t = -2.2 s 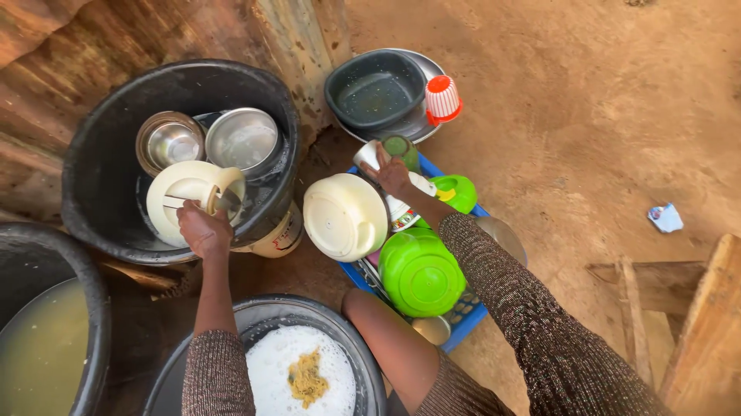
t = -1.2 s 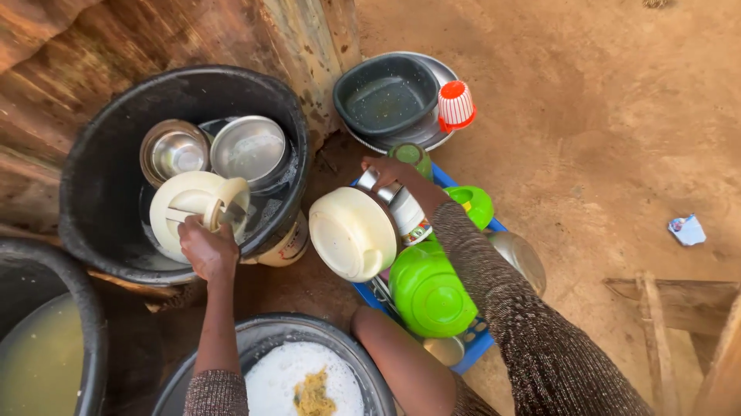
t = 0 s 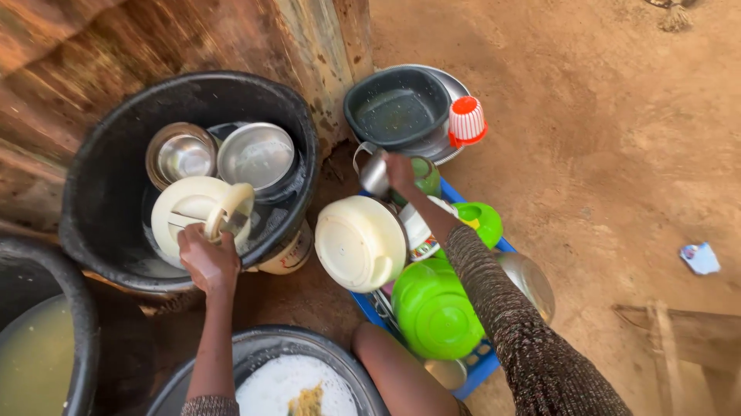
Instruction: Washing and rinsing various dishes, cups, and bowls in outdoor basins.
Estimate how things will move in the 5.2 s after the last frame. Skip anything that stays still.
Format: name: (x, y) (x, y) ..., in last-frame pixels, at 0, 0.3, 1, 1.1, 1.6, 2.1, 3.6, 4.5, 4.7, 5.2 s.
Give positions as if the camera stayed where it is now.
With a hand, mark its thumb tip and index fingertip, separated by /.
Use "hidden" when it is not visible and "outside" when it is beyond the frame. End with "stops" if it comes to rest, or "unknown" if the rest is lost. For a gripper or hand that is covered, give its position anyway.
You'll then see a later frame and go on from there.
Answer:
steel mug with handle: (375, 173) (410, 173) (383, 258) (387, 266) (444, 254) (263, 161) (347, 260) stops
large cream casserole with brown rim: (360, 243) (360, 243) (330, 253) (333, 258) (349, 210) (224, 128) (251, 179) stops
small cream lid with brown handle: (234, 214) (240, 210) (211, 221) (208, 220) (163, 219) (109, 229) (152, 245) (56, 273) (75, 277) (110, 240)
left hand: (226, 233)/(205, 230) (230, 228)/(209, 225) (226, 222)/(204, 218) (227, 221)/(205, 218) (205, 216)/(189, 222) (153, 222)/(134, 231) (186, 242)/(164, 246) (144, 238)/(111, 241) (152, 240)/(120, 245) (191, 204)/(201, 200)
right hand: (385, 160)/(387, 165) (421, 126)/(420, 138) (372, 123)/(371, 131) (367, 121)/(365, 128) (280, 129)/(274, 134) (274, 121)/(261, 124) (343, 260)/(339, 240) (230, 245)/(231, 248) (217, 236)/(229, 235) (187, 211)/(156, 188)

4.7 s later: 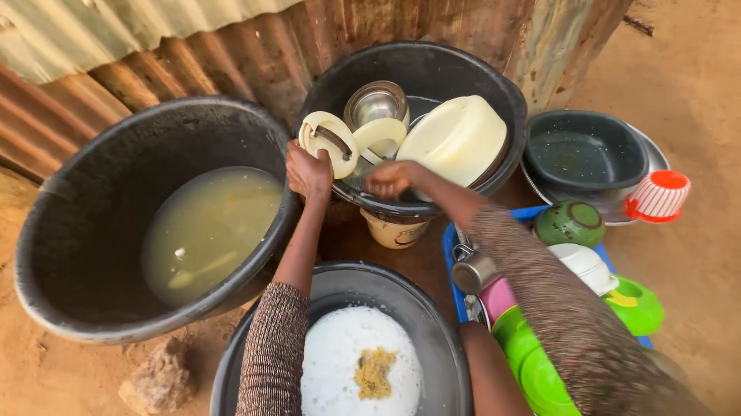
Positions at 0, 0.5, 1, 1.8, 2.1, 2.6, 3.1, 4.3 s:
small cream lid with brown handle: (329, 144) (363, 131) (433, 151) (491, 269) (485, 287) (476, 317) (502, 302) (502, 302)
white bowl with colourful band: (582, 269) (582, 269) (582, 269) (582, 269) (582, 269) (582, 269) (591, 262) (539, 237)
left hand: (323, 153)/(301, 144) (353, 141)/(359, 143) (382, 160)/(379, 161) (385, 164)/(378, 165) (388, 166)/(382, 167) (392, 164)/(388, 163) (387, 165)/(384, 164) (448, 284)/(455, 247)
right hand: (360, 176)/(370, 181) (366, 143)/(358, 115) (422, 142)/(401, 118) (486, 259)/(500, 250) (454, 288)/(462, 282) (454, 273)/(467, 255) (473, 264)/(498, 239) (533, 246)/(525, 258)

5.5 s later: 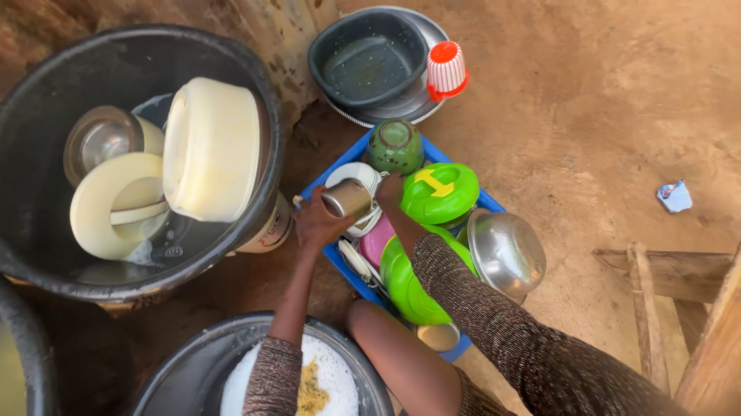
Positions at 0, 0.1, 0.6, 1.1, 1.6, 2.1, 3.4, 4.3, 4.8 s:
steel mug with handle: (346, 199) (345, 203) (357, 210) (385, 202) (402, 186) (397, 196) (396, 207) (387, 210) (387, 210)
bright green food container: (423, 277) (423, 277) (423, 277) (423, 277) (423, 277) (423, 277) (423, 277) (423, 277) (392, 274)
green lid with yellow handle: (439, 192) (439, 192) (439, 192) (430, 186) (452, 148) (424, 156) (406, 183) (414, 195) (414, 195)
large steel bowl: (506, 253) (506, 253) (506, 253) (506, 253) (506, 253) (506, 253) (506, 253) (468, 246) (515, 234)
left hand: (352, 222)/(320, 185) (352, 222)/(318, 188) (363, 232)/(335, 197) (401, 220)/(367, 182) (402, 209)/(392, 175) (378, 224)/(377, 194) (376, 210)/(372, 185) (388, 228)/(384, 199) (367, 224)/(359, 223)
right hand: (385, 173)/(394, 175) (383, 172)/(390, 174) (362, 222)/(364, 187) (421, 180)/(425, 167) (458, 141)/(456, 137) (435, 150)/(430, 152) (402, 174)/(393, 167) (452, 291)/(465, 245) (524, 265)/(543, 242)

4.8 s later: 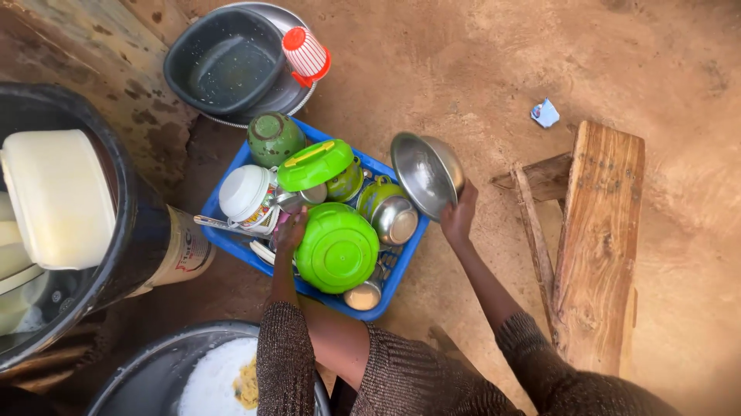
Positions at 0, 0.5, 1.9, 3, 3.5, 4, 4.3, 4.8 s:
large cream casserole with brown rim: (60, 199) (60, 199) (60, 199) (60, 199) (60, 199) (87, 173) (72, 189) (49, 217)
bright green food container: (336, 247) (344, 237) (193, 219) (201, 223) (76, 327) outside outside outside
large steel bowl: (427, 176) (445, 193) (416, 215) (391, 203) (367, 219) stops
left hand: (305, 208)/(300, 209) (315, 207)/(312, 226) (192, 240)/(221, 207) (196, 249)/(220, 217) (99, 343)/(111, 303) outside outside outside
right hand: (452, 203)/(463, 176) (460, 231)/(479, 205) (437, 247)/(463, 219) (396, 247)/(415, 225) (234, 187)/(219, 163) (80, 130)/(122, 84) (66, 119)/(97, 93) (82, 189)/(90, 197)

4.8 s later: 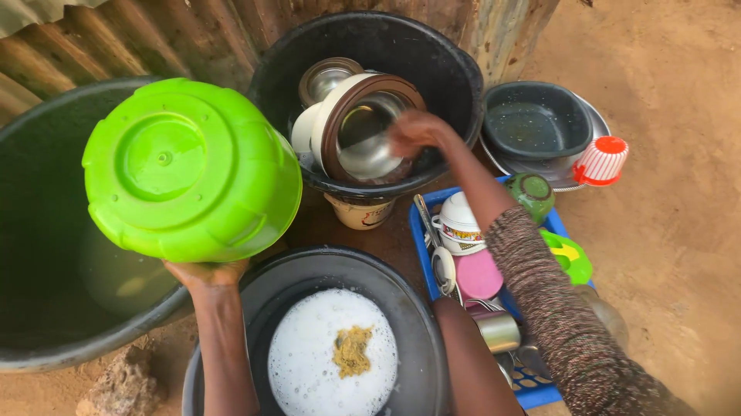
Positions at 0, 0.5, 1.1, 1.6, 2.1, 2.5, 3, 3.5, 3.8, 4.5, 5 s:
large cream casserole with brown rim: (368, 131) (370, 129) (351, 126) (331, 108) stops
large cream lid: (306, 133) (306, 133) (306, 133) (306, 133) (306, 133) (306, 133) (306, 133) (306, 133) (306, 133) (306, 133) (349, 170)
bright green food container: (191, 171) (178, 178) (215, 176) (220, 172) (217, 166) (226, 164) (225, 179) (228, 180) (217, 182) (200, 165) (215, 182)
small flat-bottomed steel bowl: hidden hidden hidden (410, 130) (419, 93) (506, 157) (507, 336) (464, 346) (460, 309) (474, 298) (483, 315)
left hand: (150, 221)/(187, 184) (142, 214)/(182, 180) (147, 208)/(176, 171) (157, 219)/(182, 185) (160, 219)/(190, 182) (156, 211)/(197, 167) (159, 208)/(192, 189) (156, 213)/(190, 193) (139, 222)/(177, 195) (141, 226)/(180, 185) (152, 236)/(181, 195)
right hand: (387, 127)/(382, 135) (407, 133)/(397, 122) (408, 171)/(393, 165) (406, 103)/(414, 106) (461, 78)/(437, 80) (552, 159)/(529, 149) (515, 292)/(518, 304) (458, 309)/(471, 319) (473, 269)/(482, 276) (466, 278)/(476, 259) (359, 177)/(341, 172)

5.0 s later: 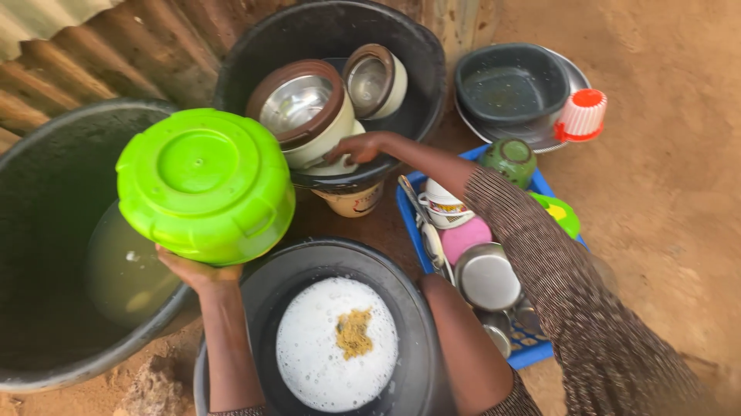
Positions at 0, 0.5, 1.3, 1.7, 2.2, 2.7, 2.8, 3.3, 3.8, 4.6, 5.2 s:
large cream lid: (339, 158) (331, 164) (329, 158) (337, 158) (378, 163) (412, 141) (417, 142) (348, 26) (258, 67) (273, 74) (318, 60)
bright green food container: (205, 186) (206, 188) (202, 177) (203, 182) (239, 196) (295, 151) (291, 154) (311, 152) (318, 163) (366, 161) (366, 161)
left hand: (152, 245)/(175, 203) (158, 239)/(178, 204) (148, 237)/(169, 203) (157, 239)/(177, 206) (186, 238)/(211, 201) (240, 184)/(264, 166) (241, 187)/(266, 166) (270, 189)/(291, 181) (277, 187)/(299, 178) (292, 121)/(297, 115) (283, 129)/(295, 105)
right hand: (352, 164)/(333, 162) (353, 165)/(340, 160) (339, 162)/(331, 156) (342, 174)/(342, 163) (390, 169)/(377, 148) (425, 156)/(399, 147) (438, 145)/(410, 132) (379, 27)/outside (288, 65)/(274, 1) (301, 72)/(299, 12) (336, 35)/(336, 16)

